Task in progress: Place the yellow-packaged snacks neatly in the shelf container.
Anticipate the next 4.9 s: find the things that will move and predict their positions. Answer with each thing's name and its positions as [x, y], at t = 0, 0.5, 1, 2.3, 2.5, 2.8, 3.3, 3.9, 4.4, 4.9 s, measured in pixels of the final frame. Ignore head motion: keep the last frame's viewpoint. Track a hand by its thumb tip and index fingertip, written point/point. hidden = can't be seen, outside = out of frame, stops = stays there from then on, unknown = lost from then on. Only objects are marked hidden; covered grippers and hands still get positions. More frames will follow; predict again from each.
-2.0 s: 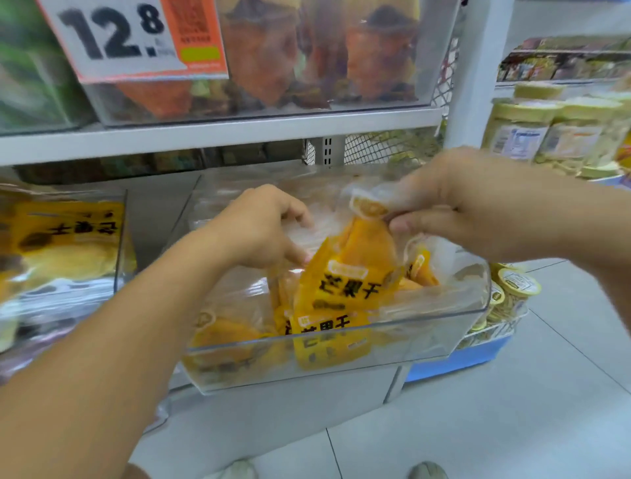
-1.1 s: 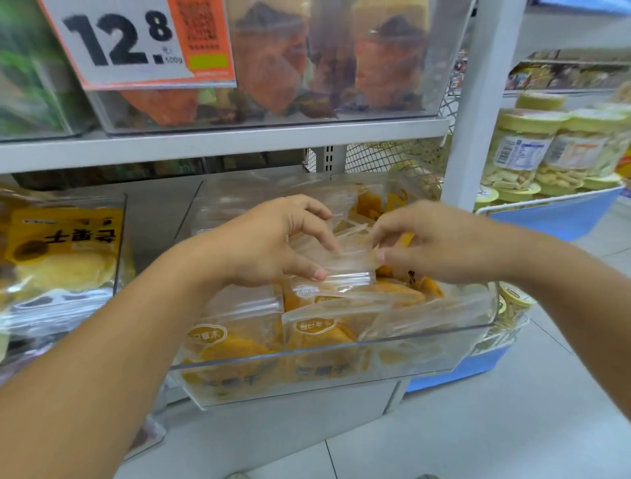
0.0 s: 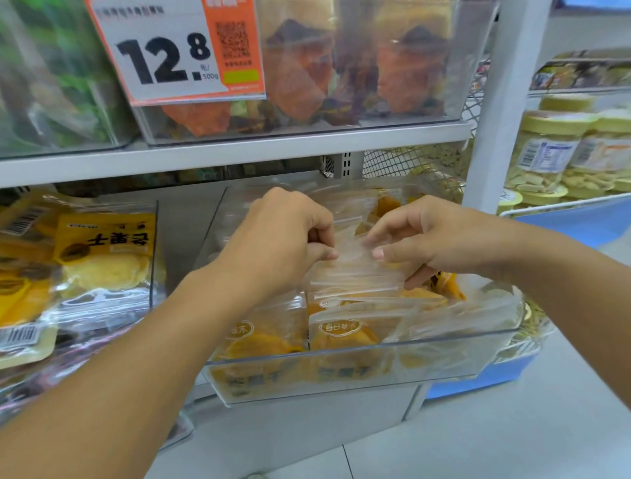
yellow dried mango packet: [347, 346] [347, 346] [347, 346] [359, 317] [363, 314] [362, 315] [361, 316] [367, 315] [361, 316] [359, 319]
yellow dried mango packet: [389, 205] [389, 205] [389, 205] [391, 207] [388, 207] [391, 216] [390, 211] [384, 209] [399, 219] [394, 214]
left hand: [343, 253]/[333, 254] [344, 252]/[330, 255] [399, 349]/[359, 220] [392, 312]/[385, 214] [402, 314]/[392, 210] [404, 311]/[384, 204] [402, 316]/[387, 225] [405, 313]/[392, 236] [405, 316]/[387, 240] [400, 316]/[388, 237]
right hand: [368, 259]/[359, 252] [371, 250]/[385, 265] [355, 254]/[385, 278] [395, 209]/[389, 206] [405, 211]/[391, 175] [410, 207]/[399, 200] [405, 202]/[408, 160] [394, 231]/[379, 225] [431, 213]/[407, 218] [413, 220]/[403, 196]

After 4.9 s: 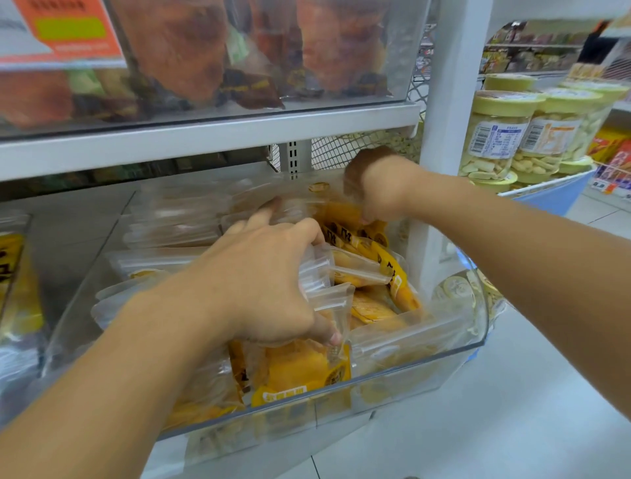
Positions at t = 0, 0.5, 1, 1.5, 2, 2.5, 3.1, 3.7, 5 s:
yellow dried mango packet: hidden hidden [365, 240] [384, 234] [346, 212] [341, 213] [340, 205] stops
yellow dried mango packet: [397, 281] [397, 281] [397, 281] [397, 281] [397, 281] [397, 281] [399, 279] [416, 262] [394, 257]
left hand: [351, 346]/[334, 244] [353, 341]/[336, 246] [353, 342]/[334, 245] [354, 342]/[335, 243] [357, 345]/[337, 243] [357, 343]/[341, 244] [363, 354]/[339, 275] [363, 351]/[353, 258] [359, 350]/[346, 241]
right hand: [364, 217]/[353, 190] [361, 188]/[345, 171] [385, 198]/[369, 186] [407, 221]/[424, 225] [354, 186]/[344, 185] [346, 211]/[356, 192] [363, 261]/[378, 256] [378, 202]/[377, 214] [395, 220]/[379, 226]

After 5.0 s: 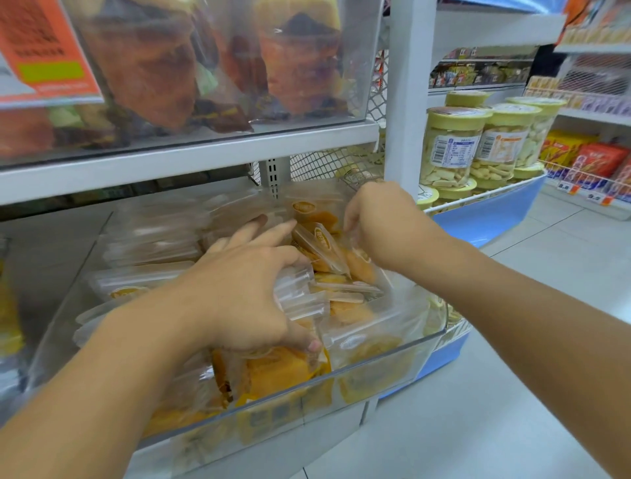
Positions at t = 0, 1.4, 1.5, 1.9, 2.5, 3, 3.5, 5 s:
yellow dried mango packet: [323, 250] [319, 244] [317, 235] [326, 248] [332, 248] [328, 247] hidden hidden
yellow dried mango packet: [343, 284] [343, 284] [343, 284] [343, 284] [343, 284] [354, 280] [342, 256] [349, 255]
left hand: [333, 350]/[320, 250] [331, 349]/[318, 262] [331, 349]/[316, 261] [329, 348]/[315, 260] [331, 350]/[318, 263] [344, 342]/[329, 244] [338, 282]/[320, 233] [395, 279]/[348, 273]
right hand: [366, 228]/[352, 234] [313, 261]/[329, 255] [340, 239]/[348, 241] [339, 205]/[331, 214] [331, 218]/[327, 217] [334, 279]/[353, 263] [344, 228]/[344, 209] [349, 228]/[348, 232]

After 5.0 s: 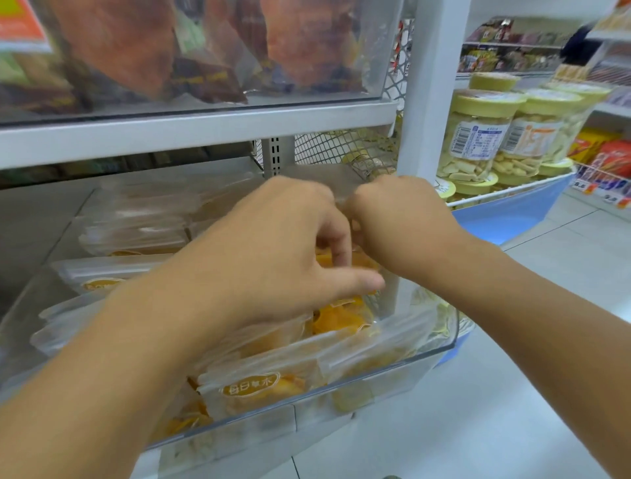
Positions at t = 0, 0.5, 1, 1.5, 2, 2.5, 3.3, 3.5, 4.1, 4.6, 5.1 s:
yellow dried mango packet: [353, 255] [351, 231] [351, 231] [351, 231] [351, 231] hidden hidden hidden hidden hidden hidden
yellow dried mango packet: [340, 316] [347, 312] [348, 316] [338, 264] [349, 258] hidden hidden hidden hidden hidden hidden
yellow dried mango packet: hidden hidden hidden [350, 324] [333, 331] [342, 265] [354, 306] [354, 306] hidden hidden hidden
yellow dried mango packet: [375, 360] [375, 360] [375, 360] [375, 360] [375, 360] [375, 360] [375, 360] [368, 343] [357, 303] [368, 314] [341, 310]
right hand: [354, 221]/[352, 226] [350, 363]/[329, 295] [337, 308]/[323, 295] [344, 230]/[370, 224] [336, 359]/[310, 316] [353, 253]/[350, 257] [408, 421]/[353, 319] [370, 363]/[372, 325] [358, 267]/[373, 260] [353, 317]/[373, 267] [342, 328]/[381, 328]

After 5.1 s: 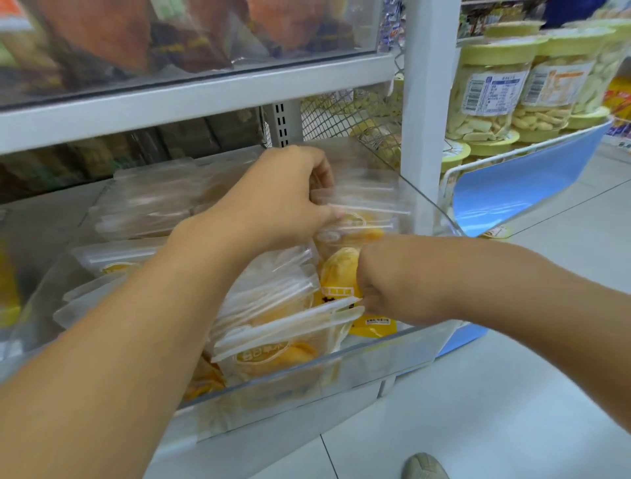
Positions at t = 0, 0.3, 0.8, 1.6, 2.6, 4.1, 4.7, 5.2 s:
yellow dried mango packet: [350, 281] [337, 247] [337, 231] [343, 246] [338, 243] [343, 243] [334, 254] [335, 233]
left hand: [347, 214]/[332, 190] [305, 230]/[290, 190] [308, 209]/[307, 195] [330, 216]/[329, 211] [304, 212]/[282, 206] [333, 201]/[330, 212] [287, 233]/[280, 200] [247, 252]/[261, 196]
right hand: [353, 301]/[391, 297] [375, 246]/[361, 249] [340, 230]/[364, 180] [364, 275]/[354, 178] [346, 252]/[314, 153] [338, 261]/[341, 192] [325, 262]/[311, 223] [350, 225]/[307, 194]

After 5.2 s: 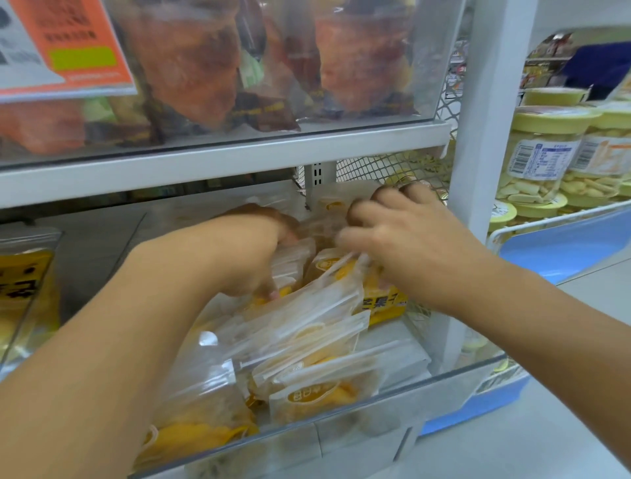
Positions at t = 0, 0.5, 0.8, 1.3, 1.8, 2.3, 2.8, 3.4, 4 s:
yellow dried mango packet: [323, 397] [323, 397] [323, 397] [323, 397] [303, 364] [313, 358] [280, 393] [286, 380] [279, 381]
yellow dried mango packet: [377, 286] [364, 284] [378, 303] [380, 304] [379, 298] [381, 297] [380, 330] [381, 313] [360, 307]
left hand: [282, 295]/[299, 238] [264, 301]/[285, 242] [288, 283]/[288, 236] [380, 378]/[330, 255] [321, 324]/[308, 243] [326, 320]/[296, 209] [308, 361]/[301, 225] [331, 332]/[307, 229] [324, 331]/[300, 241]
right hand: [387, 277]/[346, 241] [334, 278]/[306, 243] [346, 256]/[338, 234] [384, 333]/[323, 192] [363, 311]/[326, 190] [347, 252]/[318, 171] [333, 293]/[382, 257] [386, 311]/[347, 244] [315, 301]/[284, 239]

